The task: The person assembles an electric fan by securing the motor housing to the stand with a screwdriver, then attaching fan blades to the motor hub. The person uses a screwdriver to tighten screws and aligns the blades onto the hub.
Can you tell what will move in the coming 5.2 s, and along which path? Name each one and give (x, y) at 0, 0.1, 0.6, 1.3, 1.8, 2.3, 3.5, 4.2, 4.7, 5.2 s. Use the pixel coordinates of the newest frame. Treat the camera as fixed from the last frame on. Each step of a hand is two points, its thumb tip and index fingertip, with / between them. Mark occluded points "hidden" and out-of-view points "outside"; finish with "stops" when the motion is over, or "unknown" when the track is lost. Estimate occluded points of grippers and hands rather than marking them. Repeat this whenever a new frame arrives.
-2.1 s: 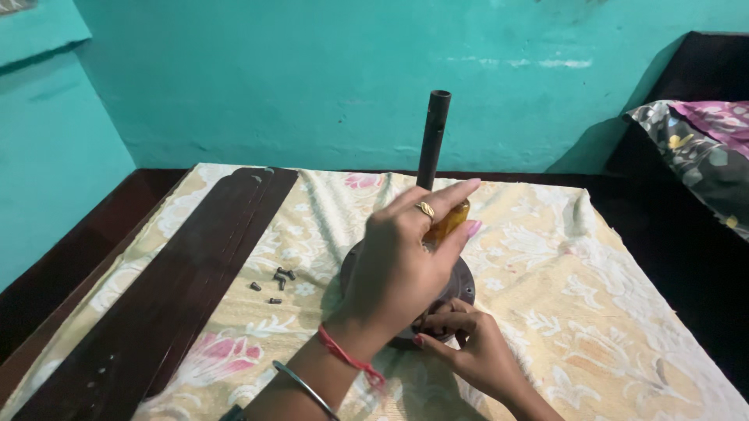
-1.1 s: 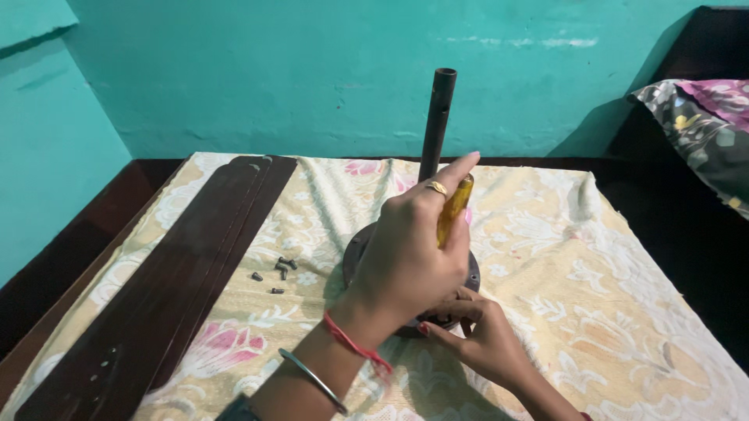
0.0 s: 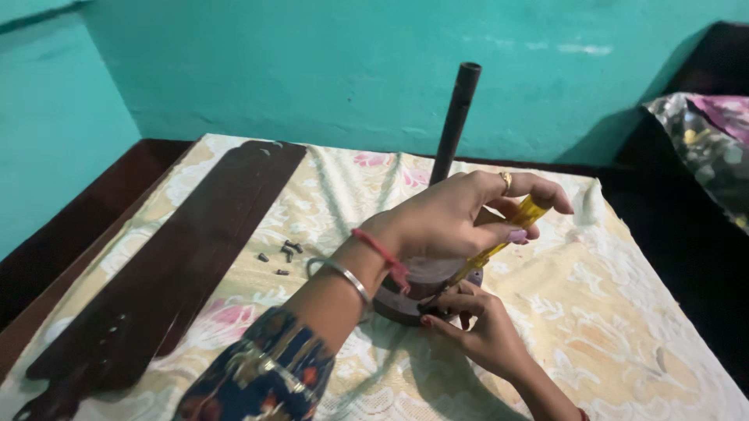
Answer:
yellow-handled screwdriver: (489, 250) (480, 249) (264, 308) (284, 321) stops
dark round fan motor with rod: (424, 271) (424, 271) (408, 258) (405, 257) (413, 262) stops
dark brown fan blade: (173, 267) (173, 267) (173, 267) (170, 255) (178, 266) (193, 253) (114, 243) (116, 252) (107, 253) (158, 266)
left hand: (531, 237)/(578, 198) (533, 231)/(575, 190) (299, 265)/(278, 243) (139, 254)/(95, 229) (177, 287)/(121, 277) (170, 277)/(178, 258) (229, 266)/(198, 261) (233, 270)/(199, 268) (232, 273)/(193, 268) (307, 318)/(300, 331)
right hand: (428, 322)/(424, 307) (426, 323)/(422, 305) (421, 330)/(398, 294) (347, 281)/(345, 270) (282, 283)/(264, 262) (373, 331)/(353, 298) (351, 258)/(343, 241) (347, 259)/(338, 250) (349, 260)/(338, 254) (350, 264)/(340, 253)

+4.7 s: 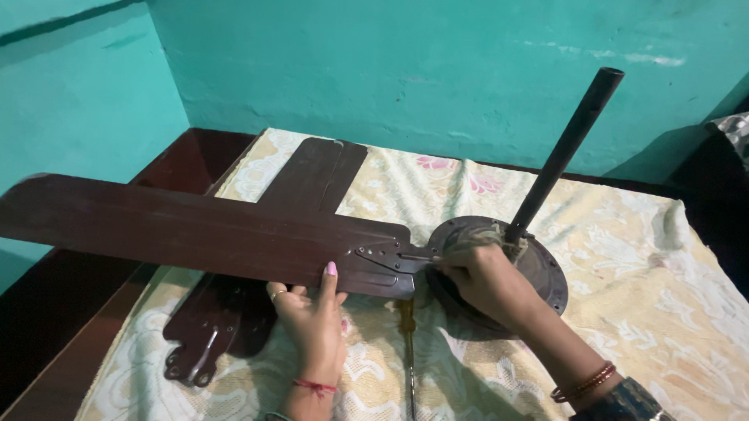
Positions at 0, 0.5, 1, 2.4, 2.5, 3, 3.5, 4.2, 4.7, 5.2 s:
yellow-handled screwdriver: (407, 327) (407, 327) (403, 313) (472, 182) (486, 183) (490, 161) (500, 163) (492, 164) (495, 168) (484, 164)
dark brown fan blade: (217, 236) (261, 254) (263, 254) (268, 250) (269, 252) (270, 252) (270, 252) (265, 250) stops
left hand: (331, 268)/(289, 259) (394, 321)/(385, 334) (406, 316)/(388, 317) (467, 198)/(447, 138) (478, 193)/(474, 118) (490, 164)/(496, 97) (513, 169)/(513, 111) (498, 158)/(497, 109) (502, 165)/(501, 118) (492, 153)/(497, 106)
right hand: (445, 267)/(433, 260) (447, 272)/(436, 259) (445, 268)/(439, 256) (443, 273)/(447, 260) stops

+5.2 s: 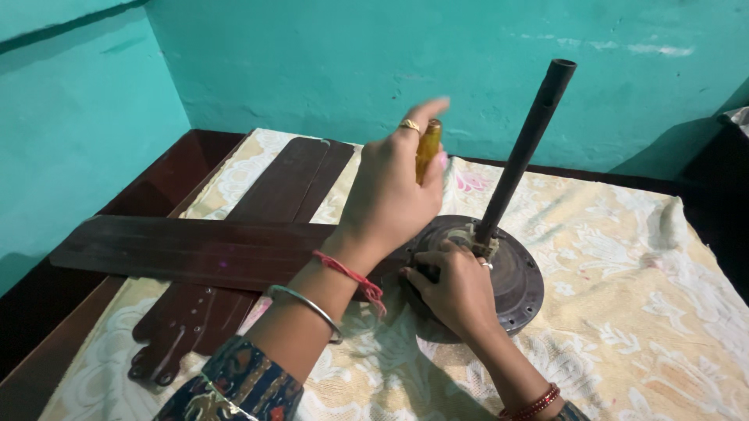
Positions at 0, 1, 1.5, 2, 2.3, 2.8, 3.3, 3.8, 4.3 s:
yellow-handled screwdriver: (424, 167) (427, 166) (433, 170) (440, 153) (432, 155) (417, 160) (423, 173) (409, 198) (405, 179)
left hand: (444, 155)/(446, 105) (458, 153)/(447, 111) (455, 160)/(460, 111) (469, 149)/(456, 116) (462, 154)/(452, 132) (436, 152)/(445, 112) (442, 167)/(462, 128) (429, 166)/(441, 129) (427, 162)/(428, 123)

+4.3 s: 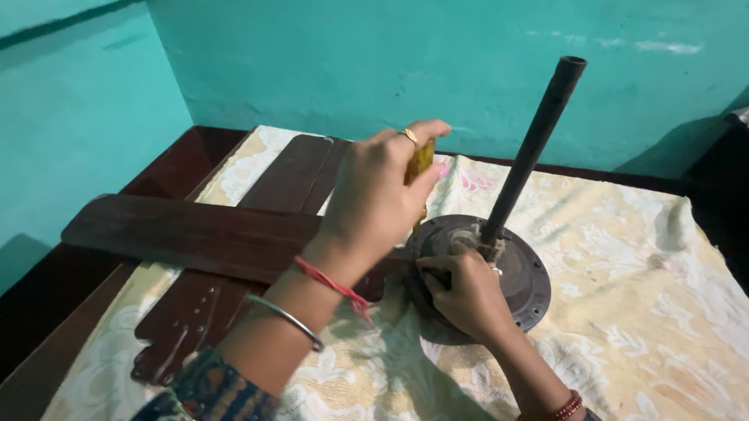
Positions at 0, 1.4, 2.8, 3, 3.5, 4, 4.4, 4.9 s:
yellow-handled screwdriver: (419, 181) (437, 185) (445, 171) (445, 174) (299, 259) (190, 323) (186, 328) (182, 334)
dark brown fan blade: (238, 241) (236, 232) (236, 229) (233, 233) (229, 228) (178, 323) (223, 352) (142, 329)
left hand: (442, 165)/(444, 126) (458, 177)/(477, 152) (465, 163)/(465, 125) (461, 167)/(471, 125) (330, 212)/(317, 211) (306, 261)/(293, 258) (338, 339)/(307, 295) (306, 361)/(315, 263)
right hand: (430, 282)/(422, 264) (418, 280)/(424, 263) (417, 279)/(423, 266) (417, 281)/(422, 266) (402, 217)/(387, 202) (371, 235)/(361, 228) (359, 244)/(346, 237) (354, 245)/(357, 235)

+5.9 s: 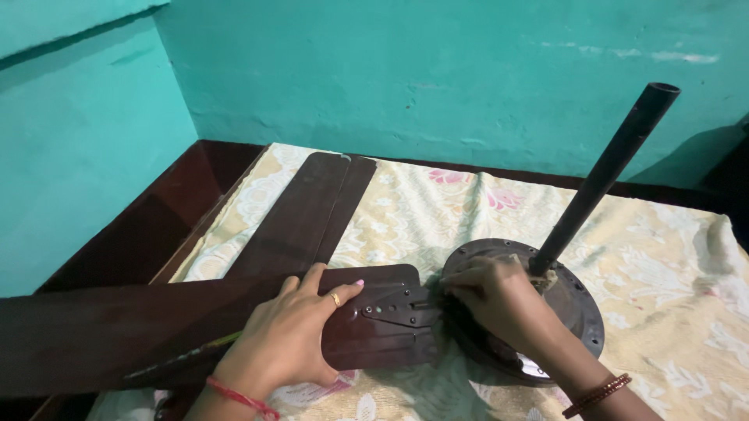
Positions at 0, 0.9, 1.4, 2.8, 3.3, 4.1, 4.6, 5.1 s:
yellow-handled screwdriver: (217, 343) (214, 352) hidden (473, 226) (490, 218) (491, 212) (495, 178) (496, 196)
dark brown fan blade: (199, 331) (193, 339) (192, 341) (216, 335) (220, 336) (225, 334) (222, 338) (229, 343)
left hand: (333, 392)/(362, 282) (333, 391)/(363, 281) (343, 390)/(363, 280) (499, 217)/(470, 165) (519, 213)/(493, 163) (521, 207)/(499, 151) (516, 169)/(515, 119) (521, 159)/(515, 128)
right hand: (452, 287)/(437, 275) (451, 287)/(441, 283) (448, 284)/(448, 284) (453, 290)/(462, 286) stops

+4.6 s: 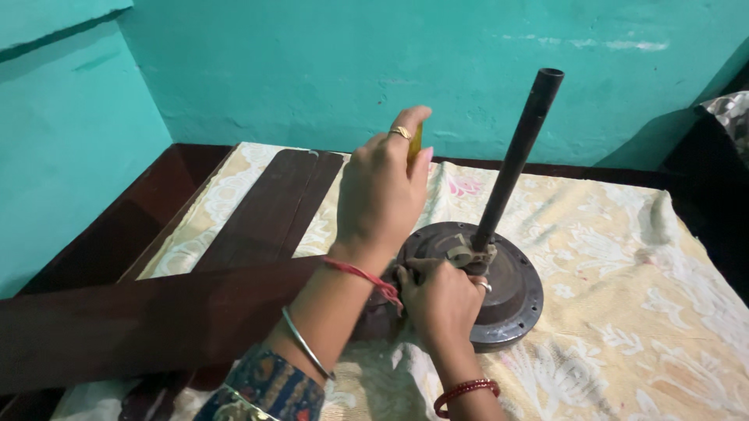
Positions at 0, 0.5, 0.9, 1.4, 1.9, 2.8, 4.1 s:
yellow-handled screwdriver: (413, 158) (415, 173) (422, 165) (412, 185) (418, 169) hidden (419, 161)
dark brown fan blade: (179, 322) (184, 324) (174, 323) (161, 326) (162, 323) (163, 322) (182, 320)
left hand: (431, 149)/(425, 104) (432, 139)/(428, 112) (452, 141)/(431, 119) (438, 137)/(433, 100) (442, 137)/(429, 112) (442, 148)/(439, 121) (438, 134)/(438, 112)

